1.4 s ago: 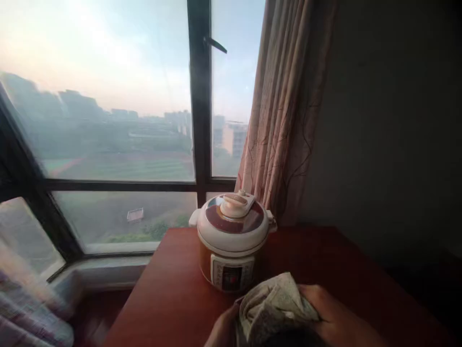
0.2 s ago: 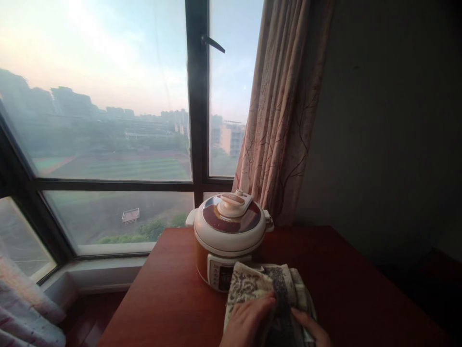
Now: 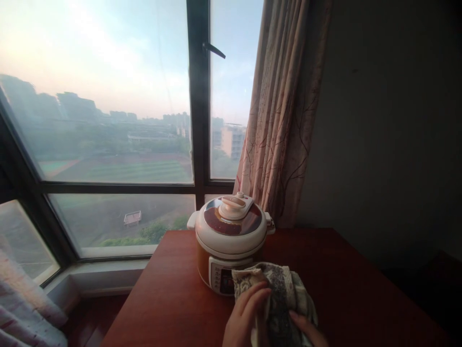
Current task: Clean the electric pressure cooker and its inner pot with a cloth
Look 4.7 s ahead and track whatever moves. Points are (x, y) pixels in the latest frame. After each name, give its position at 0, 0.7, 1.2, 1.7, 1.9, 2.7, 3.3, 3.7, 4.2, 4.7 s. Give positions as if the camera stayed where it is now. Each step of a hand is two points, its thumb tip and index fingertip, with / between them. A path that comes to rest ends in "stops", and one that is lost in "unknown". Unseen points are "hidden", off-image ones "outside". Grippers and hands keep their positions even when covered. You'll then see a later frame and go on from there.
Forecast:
beige patterned cloth: (274, 301) (276, 302) (263, 199) (228, 199) (229, 200) (241, 209) (239, 211) (245, 213) (246, 213) (240, 210)
left hand: (265, 322)/(267, 290) (271, 295)/(268, 283) (200, 219)/(200, 212) (198, 219)/(204, 222) (199, 220)/(202, 226) (198, 226)/(201, 234) stops

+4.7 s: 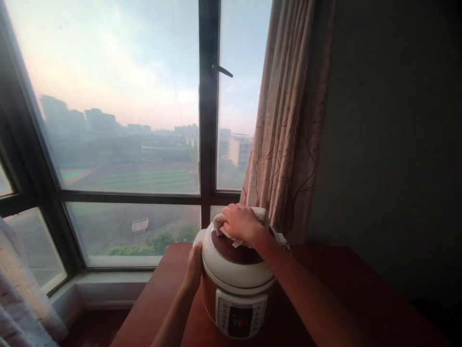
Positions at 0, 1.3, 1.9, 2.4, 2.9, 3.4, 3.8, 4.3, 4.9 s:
beige patterned cloth: (247, 225) (271, 243) (266, 223) (268, 223) (264, 220) (272, 245) (267, 232) (260, 215) (269, 244)
right hand: (225, 222)/(224, 218) (269, 252)/(264, 230) (263, 223)/(264, 217) (260, 232)/(262, 215) (270, 228)/(260, 217) (273, 268)/(258, 245) (267, 244)/(255, 223) (261, 222)/(252, 212) (268, 267)/(250, 240)

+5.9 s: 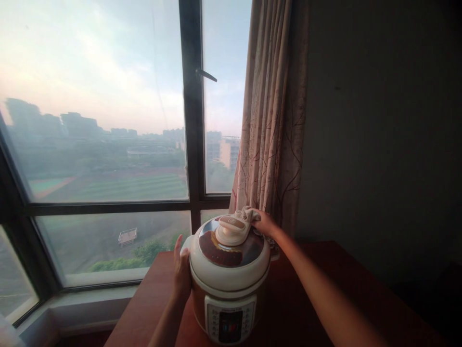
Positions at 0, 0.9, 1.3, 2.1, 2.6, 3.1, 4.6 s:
beige patterned cloth: (250, 217) (259, 266) (253, 228) (249, 278) (212, 255) (199, 244) hidden
right hand: (248, 221)/(243, 215) (253, 296)/(249, 267) (255, 237)/(250, 220) (238, 315)/(235, 277) (194, 283)/(188, 254) (185, 274)/(178, 262) (270, 234)/(263, 231)

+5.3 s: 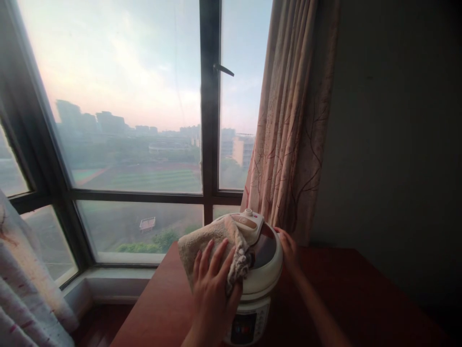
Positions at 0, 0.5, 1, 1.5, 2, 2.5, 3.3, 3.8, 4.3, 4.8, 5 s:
beige patterned cloth: (215, 251) (245, 278) (252, 272) (212, 234) (235, 207) (272, 221) (256, 210) (262, 214) (266, 217) (250, 206) (237, 208)
left hand: (231, 276)/(236, 248) (277, 315)/(282, 283) (266, 314)/(271, 271) (212, 251)/(212, 228) (234, 213)/(235, 214) (260, 225)/(266, 220) (248, 217)/(256, 208) (258, 217)/(259, 215) (261, 217)/(260, 216) (248, 210)/(248, 209) (234, 216)/(235, 211)

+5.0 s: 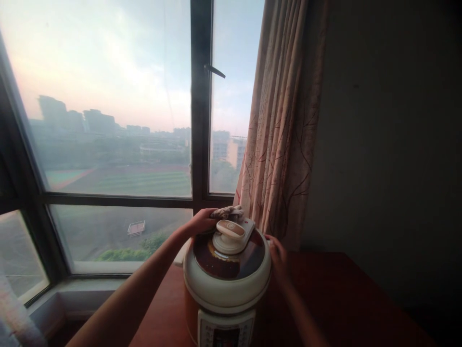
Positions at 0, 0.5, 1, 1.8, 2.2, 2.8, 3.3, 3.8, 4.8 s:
beige patterned cloth: (226, 214) (224, 211) (256, 227) (204, 224) (232, 213) (203, 222) (203, 287) (198, 252) (260, 275)
left hand: (223, 223)/(224, 217) (229, 211)/(230, 213) (254, 237)/(252, 230) (202, 238)/(206, 223) (213, 226)/(216, 221) (206, 232)/(210, 227) (217, 335)/(215, 298) (200, 272)/(199, 246) (291, 314)/(288, 282)
right hand: (271, 242)/(263, 237) (270, 241)/(263, 238) (271, 241)/(265, 238) (271, 241)/(264, 237) (271, 241)/(264, 238) (270, 240)/(263, 238) (270, 240)/(263, 239) (270, 241)/(264, 238) (303, 272)/(297, 257)

